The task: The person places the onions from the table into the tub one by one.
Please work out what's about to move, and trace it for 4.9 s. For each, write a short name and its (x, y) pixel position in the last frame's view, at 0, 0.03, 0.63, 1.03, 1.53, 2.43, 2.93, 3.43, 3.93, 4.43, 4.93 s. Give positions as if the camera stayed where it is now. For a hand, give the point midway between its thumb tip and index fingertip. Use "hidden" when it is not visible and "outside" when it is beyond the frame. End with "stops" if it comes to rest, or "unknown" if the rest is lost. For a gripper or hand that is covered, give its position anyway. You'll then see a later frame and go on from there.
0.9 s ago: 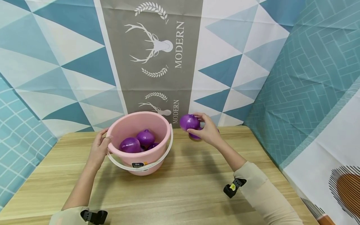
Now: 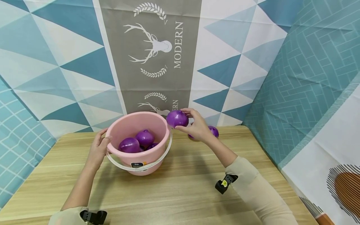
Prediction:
purple onion: (177, 119) (177, 119) (169, 120) (165, 121) (159, 122) (153, 124) (150, 125) (150, 126) (149, 147) stops
right hand: (175, 119) (174, 119) (167, 119) (162, 120) (155, 122) (149, 124) (147, 125) (147, 126) (151, 123) (177, 119) (201, 121)

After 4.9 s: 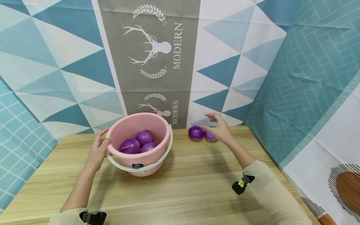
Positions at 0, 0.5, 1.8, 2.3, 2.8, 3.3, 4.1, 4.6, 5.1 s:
light purple onion: (210, 136) (210, 136) (210, 136) (210, 132) (210, 132) (210, 132) (213, 130) stops
right hand: (201, 121) (214, 125) (213, 132) (210, 133) (209, 133) (209, 133) (213, 131) stops

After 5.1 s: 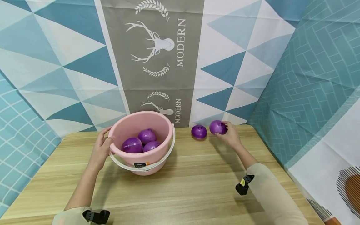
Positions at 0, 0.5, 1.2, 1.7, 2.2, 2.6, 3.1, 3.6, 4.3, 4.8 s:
light purple onion: (218, 128) (218, 126) (215, 123) (210, 120) (204, 118) (198, 117) (191, 117) (182, 116) (172, 117) (164, 117)
right hand: (217, 128) (217, 126) (214, 123) (209, 121) (203, 119) (197, 118) (189, 117) (181, 116) (170, 117) (163, 118)

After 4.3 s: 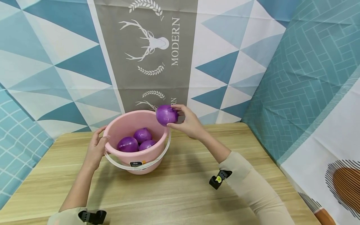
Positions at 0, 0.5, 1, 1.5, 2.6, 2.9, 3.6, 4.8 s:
light purple onion: (167, 116) (159, 116) (156, 117) (153, 117) (144, 116) (141, 117) (138, 117) (151, 129)
right hand: (166, 116) (159, 117) (154, 118) (151, 118) (142, 116) (139, 117) (135, 118) (138, 116)

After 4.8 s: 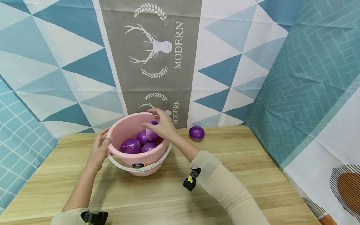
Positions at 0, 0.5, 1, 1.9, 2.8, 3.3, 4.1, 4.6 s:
right hand: (142, 117) (153, 115) (164, 115) (191, 120) (197, 129) (196, 131) (193, 133) (193, 134)

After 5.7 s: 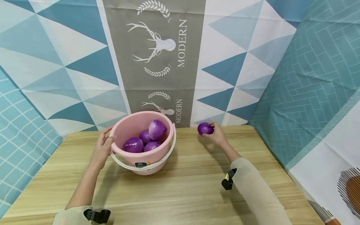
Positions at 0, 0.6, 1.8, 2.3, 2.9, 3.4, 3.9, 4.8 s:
dark purple onion: (205, 129) (207, 128) (211, 121) (210, 120) (208, 118) (205, 115) (200, 114) (187, 113)
right hand: (204, 130) (205, 128) (209, 122) (209, 120) (207, 118) (204, 116) (198, 114) (185, 113)

